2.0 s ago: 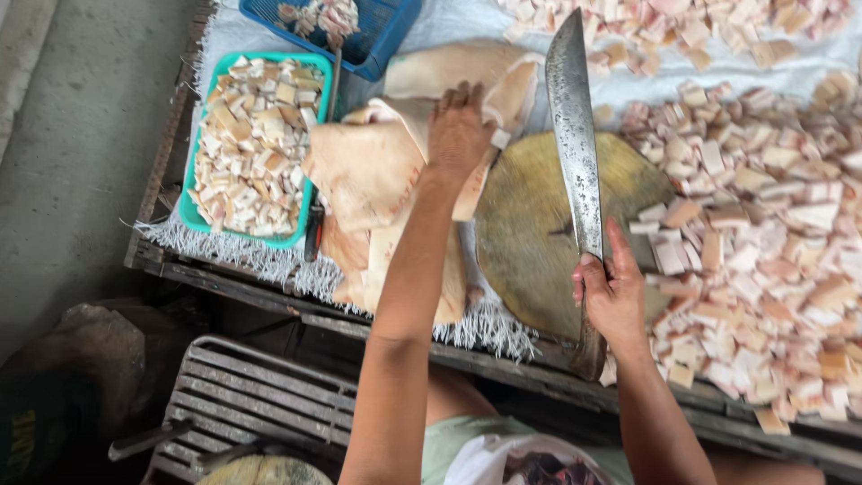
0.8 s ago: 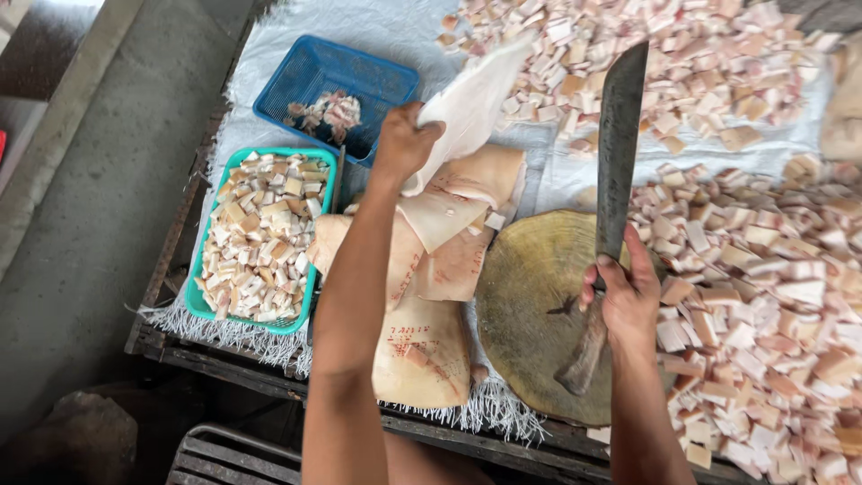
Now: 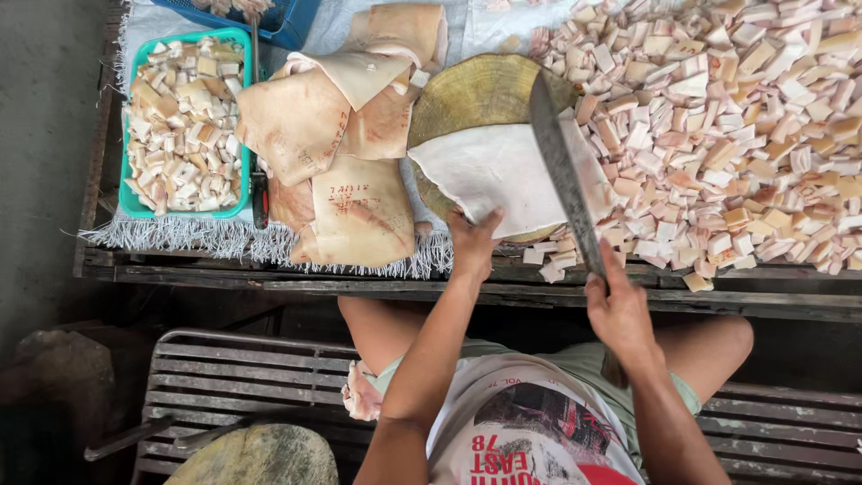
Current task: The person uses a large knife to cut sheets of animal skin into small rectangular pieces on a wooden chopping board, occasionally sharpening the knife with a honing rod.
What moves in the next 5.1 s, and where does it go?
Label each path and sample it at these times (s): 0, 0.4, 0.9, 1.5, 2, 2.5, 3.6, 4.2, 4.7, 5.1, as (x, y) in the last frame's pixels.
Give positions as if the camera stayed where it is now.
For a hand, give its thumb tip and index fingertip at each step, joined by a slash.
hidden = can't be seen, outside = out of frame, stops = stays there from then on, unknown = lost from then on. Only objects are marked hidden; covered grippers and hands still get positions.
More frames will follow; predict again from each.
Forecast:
large machete knife: (579, 222) (560, 234) (559, 243) (542, 224) (703, 205) (562, 233) (513, 218) (638, 238) (632, 223) (569, 214)
white animal skin sheet: (509, 175) (508, 167) (504, 174) (500, 198) (501, 202) (461, 198) (412, 173) (416, 88) stops
white skin half piece: hidden hidden hidden hidden hidden (560, 188) (560, 188) (570, 191) (535, 200) (508, 204)
left hand: (497, 209)/(474, 205) (501, 211)/(473, 202) (499, 212)/(477, 200) (495, 247)/(489, 234) (492, 254)/(487, 241) (458, 233)/(452, 209) (389, 165)/(391, 143) (548, 185)/(506, 138) (490, 193)/(466, 197) (472, 220)/(456, 208)
right hand: (594, 280)/(607, 240) (583, 289)/(590, 246) (593, 324)/(593, 283) (570, 297)/(571, 259) (640, 295)/(685, 280) (586, 293)/(590, 252) (543, 289)/(541, 243) (635, 292)/(655, 253) (627, 287)/(650, 252) (586, 287)/(595, 247)

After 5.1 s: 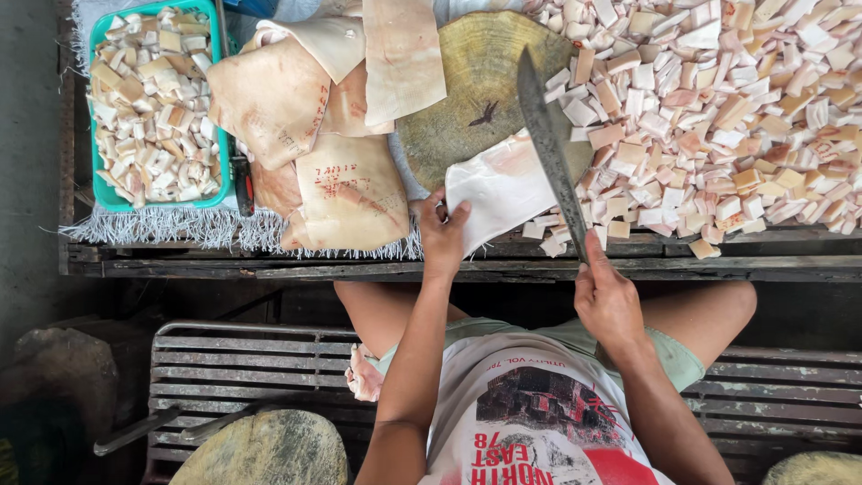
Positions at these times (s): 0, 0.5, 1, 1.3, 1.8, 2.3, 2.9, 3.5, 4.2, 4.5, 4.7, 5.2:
large machete knife: (566, 195) (728, 160) (563, 191) (554, 184) (763, 189) (552, 185) (537, 165) (530, 180) (531, 166) (514, 191) (522, 203) (553, 187)
white skin half piece: (501, 189) (499, 182) (489, 188) (497, 176) (497, 175) (489, 177) (492, 182) (483, 181) (500, 176) (505, 174) (514, 177) (516, 177)
left hand: (465, 204)/(447, 191) (469, 200)/(453, 188) (471, 203)/(454, 190) (494, 201)/(460, 173) (487, 233)/(457, 195) (485, 228)/(462, 198) (487, 225)/(463, 198) (472, 220)/(458, 199) (495, 222)/(481, 195) (497, 223)/(485, 200) (502, 220)/(489, 199) (497, 220)/(483, 205)
right hand: (584, 271)/(593, 229) (682, 266)/(737, 256) (595, 259)/(593, 216) (579, 260)/(581, 222) (685, 264)/(756, 255) (580, 256)/(582, 216) (577, 263)/(584, 220) (574, 255)/(571, 217) (576, 264)/(578, 226) (561, 272)/(551, 229) (560, 273)/(559, 234) (583, 272)/(589, 231)

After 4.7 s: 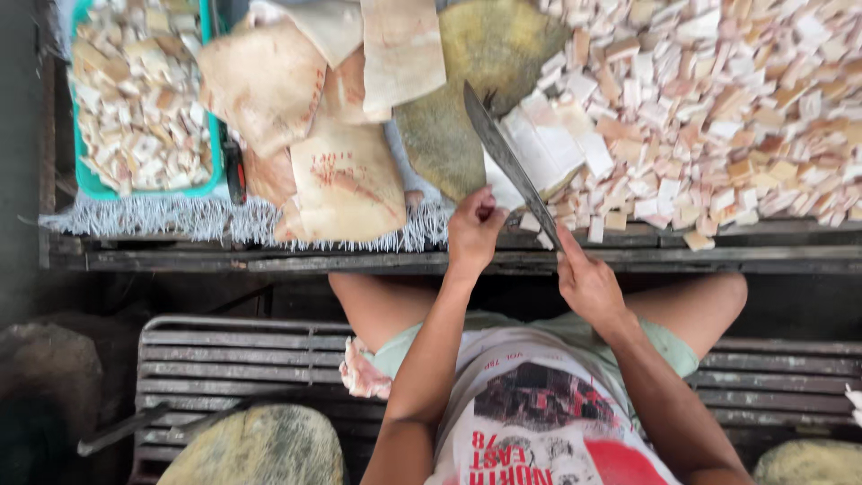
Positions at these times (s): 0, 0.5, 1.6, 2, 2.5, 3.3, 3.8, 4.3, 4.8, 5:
large machete knife: (525, 189) (558, 171) (652, 160) (636, 123) (624, 104) (572, 71) outside (586, 12) outside outside
white animal skin sheet: (403, 50) (403, 50) (403, 50) (403, 50) (403, 50) (403, 50) (403, 50) (403, 50) outside outside
white skin half piece: (519, 162) (518, 162) (558, 149) (550, 160) (536, 171) (527, 142) (455, 27) (439, 44) stops
short white skin strip: hidden hidden hidden hidden hidden hidden (465, 134) (497, 97) hidden hidden
left hand: (504, 205)/(491, 184) (500, 205)/(485, 191) (511, 176)/(592, 118) (516, 176)/(613, 99) (498, 174)/(597, 117) (507, 144)/(524, 86) (452, 47)/outside (485, 119)/(472, 114) (394, 21)/(358, 24) (392, 26)/(362, 28)
right hand: (562, 260)/(562, 220) (586, 257)/(594, 216) (638, 234)/(667, 193) (619, 192)/(647, 154) (594, 161)/(598, 150) (553, 127)/(548, 126) (516, 66)/(514, 57) (558, 95)/(559, 84) (459, 34)/(457, 33) (448, 20)/(446, 20)

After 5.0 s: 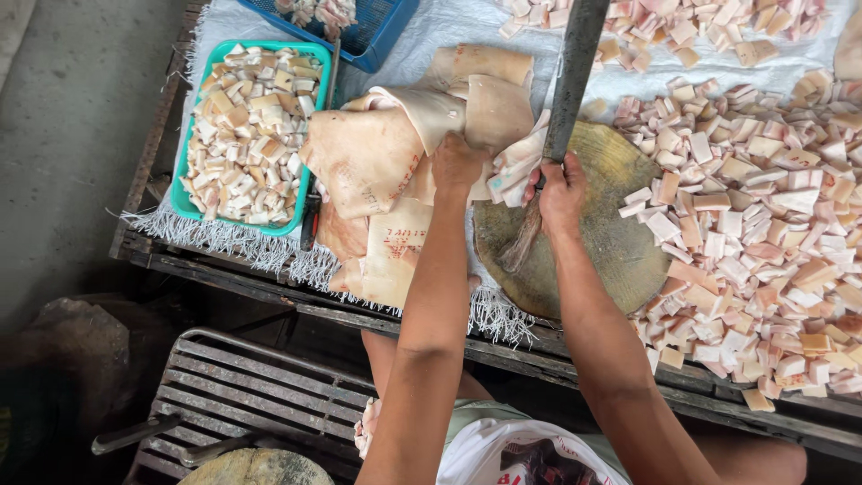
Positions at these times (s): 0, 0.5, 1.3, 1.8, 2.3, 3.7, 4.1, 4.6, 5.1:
large machete knife: (563, 115) (625, 141) (634, 313) (742, 331) (640, 322) (622, 308) (591, 308) (595, 309) (609, 316)
white animal skin sheet: (496, 113) (468, 57) (568, 286) (560, 295) (552, 305) stops
left hand: (490, 150)/(462, 144) (508, 110)/(495, 90) (549, 308)/(515, 273) (521, 317)/(508, 300) (521, 317)/(509, 298) (536, 310)/(532, 299) (529, 320)/(516, 296) (527, 323)/(517, 303) (534, 319)/(530, 301)
right hand: (546, 164)/(544, 164) (606, 185)/(604, 178) (639, 402)/(659, 358) (720, 442)/(769, 426) (651, 394)/(666, 355) (632, 403)/(648, 367) (614, 399)/(622, 357) (620, 402)/(631, 360) (635, 410)/(643, 363)

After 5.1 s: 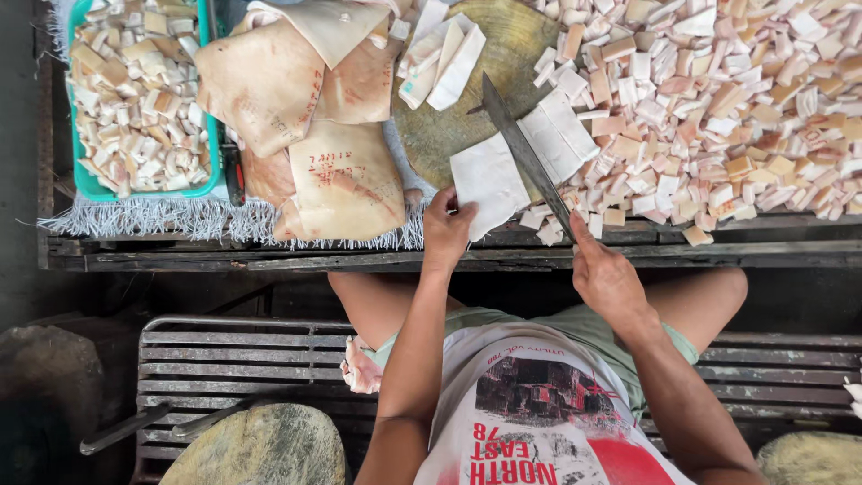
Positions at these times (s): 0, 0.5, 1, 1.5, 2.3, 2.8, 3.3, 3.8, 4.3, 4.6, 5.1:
large machete knife: (539, 178) (540, 161) (546, 177) (508, 172) (533, 173) (498, 182) (493, 174) (584, 178) (613, 170) (621, 183) (636, 162)
white animal skin sheet: (489, 185) (488, 189) (468, 184) (471, 166) (467, 170) (468, 178) (471, 175) (490, 171) (531, 133) (556, 143) (585, 121)
left hand: (473, 205)/(467, 189) (472, 214)/(463, 198) (441, 193)/(444, 173) (446, 159)/(428, 141) (450, 163)/(443, 142) (452, 179)/(432, 159) (454, 178)/(428, 152) (492, 179)/(460, 150) (560, 150)/(486, 125) (551, 139)/(542, 129) (587, 124)/(523, 105)
right hand: (580, 258)/(577, 211) (575, 261)/(582, 218) (573, 251)/(577, 212) (551, 252)/(549, 210) (574, 257)/(572, 212) (542, 264)/(536, 222) (546, 271)/(541, 231) (591, 240)/(604, 199) (630, 241)/(642, 204) (625, 233)/(638, 196) (636, 214)/(645, 179)

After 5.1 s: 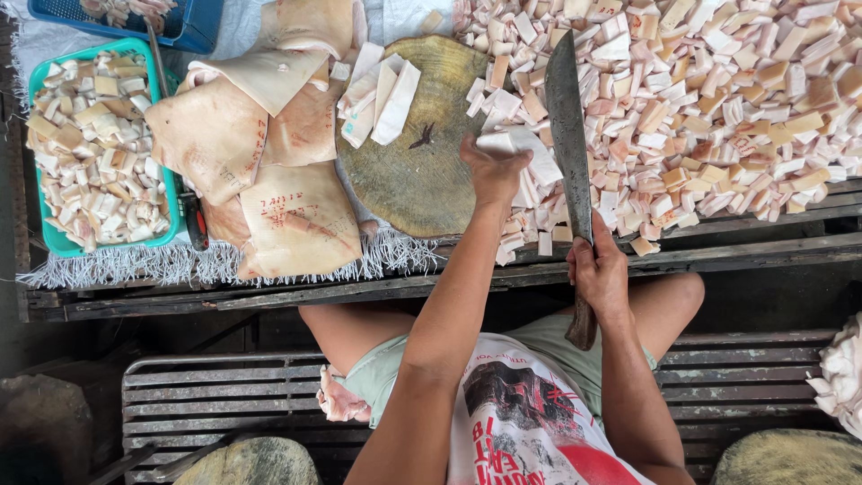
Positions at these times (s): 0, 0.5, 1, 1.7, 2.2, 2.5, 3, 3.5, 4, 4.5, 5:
large machete knife: (576, 189) (575, 189) (576, 182) (495, 172) (481, 175) (515, 185) (525, 184) (522, 197) (513, 207) (509, 209) (505, 205)
white animal skin sheet: (520, 155) (540, 146) (537, 141) (387, 110) (367, 126) stops
white skin strip: hidden hidden hidden hidden (350, 116) (472, 169) (474, 197) (473, 206) (476, 210) stops
left hand: (530, 152)/(470, 137) (551, 134)/(476, 128) (546, 128)/(512, 119) (390, 98)/(359, 58) (375, 125)/(339, 90) (481, 200)/(463, 140) (457, 233)/(452, 201) (441, 242)/(449, 218) (441, 240)/(458, 216) (447, 235)/(464, 213) (451, 233)/(466, 209)
right hand: (581, 240)/(586, 204) (576, 236)/(583, 201) (576, 235)/(583, 198) (507, 230)/(509, 191) (496, 228)/(496, 189) (529, 254)/(538, 207) (558, 274)/(562, 232) (557, 284)/(557, 244) (552, 285)/(549, 244) (548, 285)/(546, 245) (548, 291)/(543, 250)

